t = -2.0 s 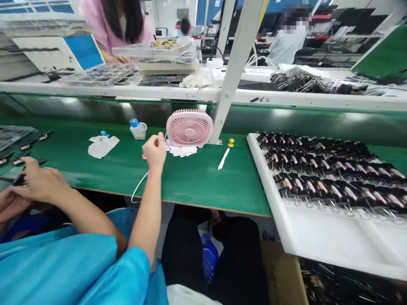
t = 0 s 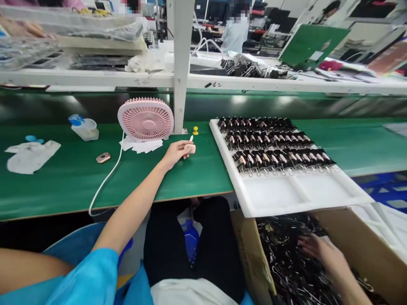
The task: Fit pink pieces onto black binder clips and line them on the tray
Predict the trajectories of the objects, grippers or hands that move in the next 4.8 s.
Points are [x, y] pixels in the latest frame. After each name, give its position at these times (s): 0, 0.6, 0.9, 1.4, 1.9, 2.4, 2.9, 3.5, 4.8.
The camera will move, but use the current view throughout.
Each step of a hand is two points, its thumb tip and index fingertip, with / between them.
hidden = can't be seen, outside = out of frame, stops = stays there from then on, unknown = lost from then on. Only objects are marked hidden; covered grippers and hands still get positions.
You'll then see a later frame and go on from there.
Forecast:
pink square piece: [190, 148] [191, 147] [190, 146] [192, 152] [191, 142] [189, 137] [198, 145] [193, 160] [191, 161]
black binder clip: hidden [206, 156] [203, 155] [199, 156] [195, 147] [188, 145] [193, 153] [186, 165] [183, 163]
left hand: [195, 149]/[194, 145] [195, 146]/[193, 141] [193, 145]/[191, 141] [198, 152]/[196, 148] [195, 142]/[192, 137] [192, 133]/[188, 135] [201, 147]/[199, 146] [199, 164]/[200, 163] [194, 162]/[196, 157]
right hand: [309, 230]/[293, 223] [218, 155]/[209, 162] [212, 152]/[207, 159] [206, 156]/[202, 156] [229, 218]/[219, 206] [308, 247]/[311, 243] unknown

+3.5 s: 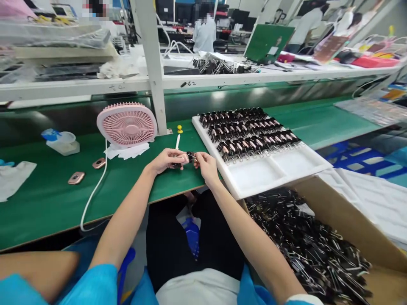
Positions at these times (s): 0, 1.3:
right hand: [196, 150]/[195, 156] [193, 159]/[193, 162]

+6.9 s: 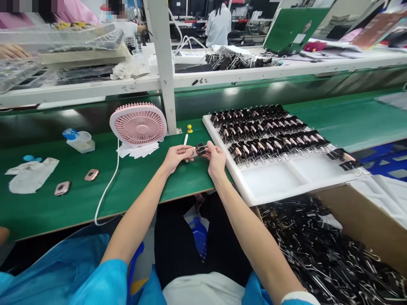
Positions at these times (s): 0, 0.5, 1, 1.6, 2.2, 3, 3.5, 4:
pink square piece: [191, 152] [192, 151] [189, 140] [196, 144] [196, 143] [186, 147] [178, 154] [180, 163]
black binder clip: [201, 150] [200, 151] [187, 148] [192, 151] [192, 150] [182, 155] [172, 159] [173, 164]
black binder clip: hidden hidden hidden hidden [323, 207] [339, 172] [195, 159] [188, 166]
left hand: [195, 151]/[194, 148] [196, 152]/[193, 148] [181, 136]/[179, 137] [191, 141]/[185, 139] [190, 141]/[185, 138] [191, 147]/[187, 142] [183, 155]/[183, 149] [185, 168]/[187, 161]
right hand: [207, 140]/[207, 148] [205, 141]/[205, 147] [225, 220]/[220, 215] [301, 204]/[303, 203] [317, 207]/[325, 216] [346, 184]/[336, 183] [200, 155]/[198, 162] [192, 164]/[189, 166]

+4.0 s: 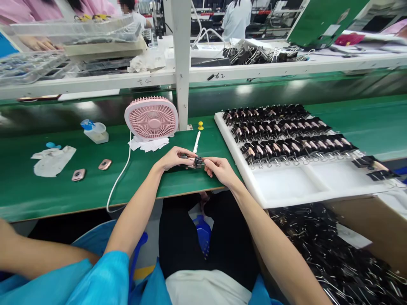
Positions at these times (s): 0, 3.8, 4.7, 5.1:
pink square piece: [190, 158] [376, 166] stops
pink square piece: [79, 175] hidden [195, 155] [199, 154]
black binder clip: [183, 159] [363, 159] stops
black binder clip: [198, 162] [378, 174] stops
black binder clip: hidden [308, 185] [203, 158] [203, 157]
right hand: [203, 160]/[199, 162] [335, 201]/[302, 185] [209, 156]/[205, 156] [207, 154]/[202, 155]

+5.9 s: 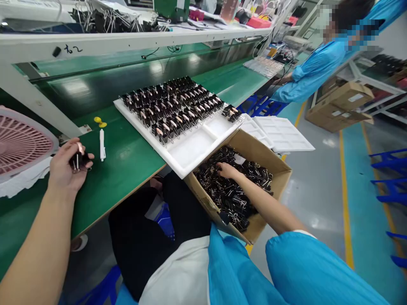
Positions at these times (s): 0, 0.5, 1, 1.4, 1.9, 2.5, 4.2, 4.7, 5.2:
pink square piece: [80, 149] [91, 153] [94, 161] [87, 166] [94, 175] [106, 167] hidden [225, 117] [225, 117]
pink square piece: outside outside outside outside outside outside hidden hidden [72, 154]
black binder clip: [78, 160] [88, 166] [87, 170] [82, 176] [84, 181] [95, 170] hidden [221, 115] [221, 115]
black binder clip: hidden hidden [145, 145] [112, 165] [111, 171] [118, 164] hidden [228, 122] [228, 122]
left hand: [85, 146]/[80, 140] [99, 154]/[91, 147] [97, 161]/[91, 153] [86, 166]/[87, 158] [97, 178]/[101, 169] [68, 162]/[83, 153] outside unknown
right hand: [219, 171]/[217, 168] [226, 156]/[230, 160] [145, 148]/[149, 152] [105, 156]/[121, 165] [109, 169]/[111, 173] [123, 159]/[124, 163] unknown

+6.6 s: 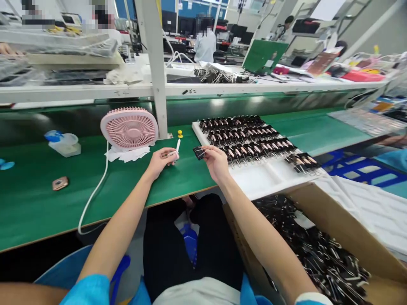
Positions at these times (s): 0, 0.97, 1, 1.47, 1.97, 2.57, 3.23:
black binder clip: [199, 152] [182, 155] [182, 155] [181, 157] [175, 155] [170, 155] [168, 158]
right hand: [205, 147]/[204, 149] [187, 151]/[185, 154] [187, 151]/[185, 154] [187, 154]/[184, 155] [186, 168]/[183, 169] [266, 211]/[267, 214] unknown

